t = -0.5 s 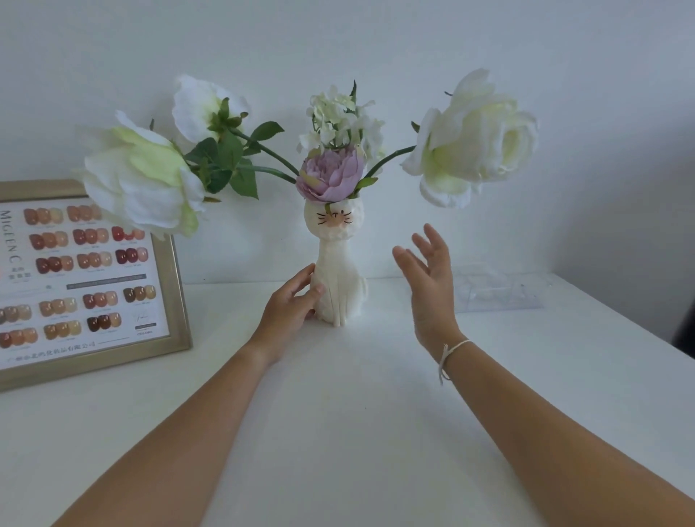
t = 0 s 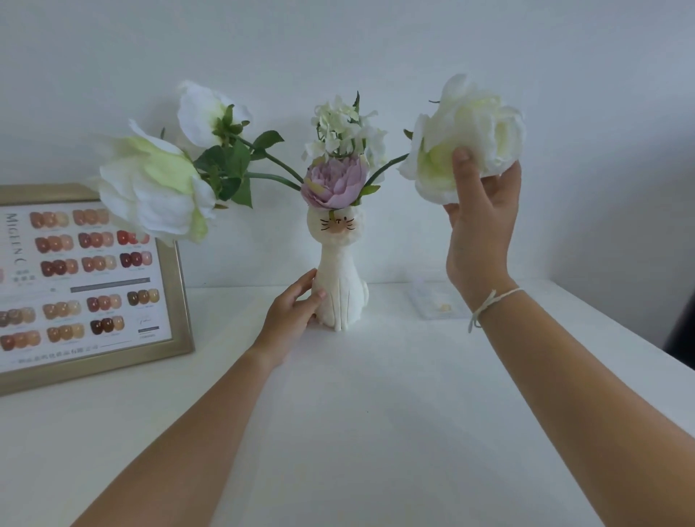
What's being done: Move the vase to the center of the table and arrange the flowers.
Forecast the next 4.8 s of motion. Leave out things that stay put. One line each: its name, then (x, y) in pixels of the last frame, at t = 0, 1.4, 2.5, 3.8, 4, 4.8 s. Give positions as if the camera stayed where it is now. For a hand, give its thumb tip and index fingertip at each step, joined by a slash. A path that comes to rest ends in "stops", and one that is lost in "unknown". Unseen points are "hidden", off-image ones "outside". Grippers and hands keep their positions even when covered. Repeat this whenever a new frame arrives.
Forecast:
cream white rose: (467, 139) (402, 179) (392, 177) (396, 181) stops
large white rose with green-tinged petals: (154, 187) (171, 183) (265, 151) (256, 161) stops
small white rose: (208, 115) (208, 115) (208, 115) (208, 115) (207, 116) (240, 95)
left hand: (323, 289)/(323, 269) (120, 194)/(133, 211) (253, 163)/(245, 145) (158, 118)/(142, 120) (180, 104)/(148, 100) (215, 93)/(217, 75)
right hand: (455, 154)/(475, 141) (402, 173)/(415, 163) (388, 170)/(395, 163) (382, 181)/(413, 162) (387, 179)/(415, 160) (386, 174)/(406, 155)

